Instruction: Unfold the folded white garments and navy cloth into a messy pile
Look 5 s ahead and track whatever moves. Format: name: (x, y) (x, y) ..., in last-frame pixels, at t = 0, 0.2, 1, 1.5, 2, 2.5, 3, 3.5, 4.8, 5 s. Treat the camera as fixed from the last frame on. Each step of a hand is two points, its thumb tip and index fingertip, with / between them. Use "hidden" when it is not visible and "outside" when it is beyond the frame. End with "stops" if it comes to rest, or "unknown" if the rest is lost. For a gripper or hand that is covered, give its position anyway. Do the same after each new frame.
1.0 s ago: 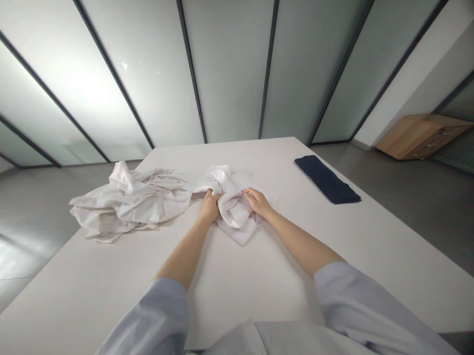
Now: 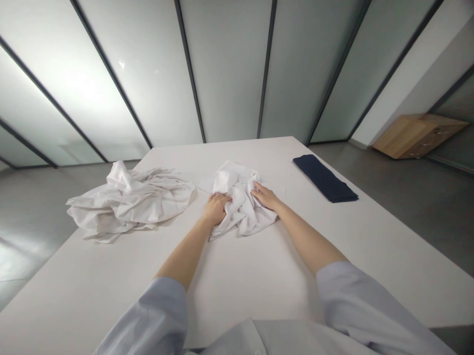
white garment: (238, 200) (235, 202) (215, 177) (139, 186) (118, 185) stops
navy cloth: (324, 177) (324, 177) (324, 177) (324, 177) (324, 177) (324, 177) (321, 176) (268, 183) (233, 198) (233, 200)
left hand: (226, 209)/(231, 197) (231, 216)/(231, 188) (202, 184)/(200, 173) (140, 187)/(130, 185) (185, 186)/(187, 179) (228, 206)/(227, 198) (227, 205)/(226, 198) (232, 206)/(228, 194) (221, 198)/(213, 189) (219, 198)/(217, 198)
right hand: (250, 192)/(251, 184) (241, 198)/(236, 201) (273, 177)/(264, 186) (268, 177)/(261, 187) (261, 184)/(260, 190) (272, 181)/(270, 181) (327, 187)/(336, 184) (266, 193)/(271, 189) (237, 204)/(240, 208) (238, 208)/(236, 203)

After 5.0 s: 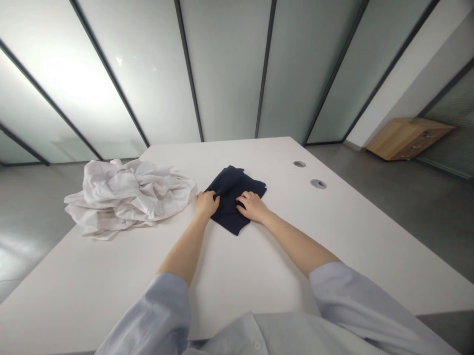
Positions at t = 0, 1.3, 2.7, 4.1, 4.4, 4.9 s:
navy cloth: (233, 197) (240, 197) (240, 197) (240, 194) (241, 197) (215, 167)
left hand: (218, 196)/(216, 196) (217, 194)/(218, 189) (222, 202)/(227, 191) (231, 204)/(229, 181) (233, 208)/(234, 195) (199, 174)/(195, 166)
right hand: (237, 206)/(235, 201) (255, 194)/(261, 185) (230, 192)/(228, 196) (240, 180)/(233, 189) (253, 175)/(243, 190) (280, 178)/(276, 183)

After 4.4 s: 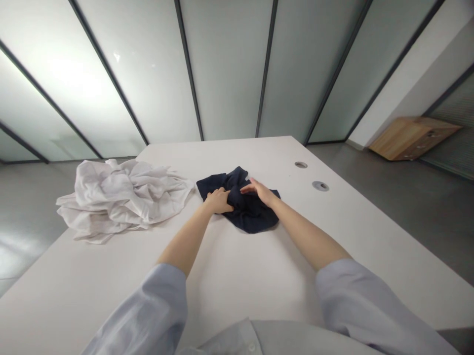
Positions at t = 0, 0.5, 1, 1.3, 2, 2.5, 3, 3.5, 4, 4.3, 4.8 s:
navy cloth: (239, 199) (213, 168) (119, 185) (110, 186) (108, 195) stops
left hand: (231, 210)/(232, 197) (195, 175)/(191, 167) (134, 183)/(119, 177) (141, 191)/(120, 168) (221, 195)/(217, 184) (223, 201)/(214, 189) unknown
right hand: (251, 177)/(242, 192) (280, 180)/(276, 185) (273, 184)/(271, 188) (272, 185)/(269, 189) (253, 191)/(252, 184) (242, 200)/(249, 187) stops

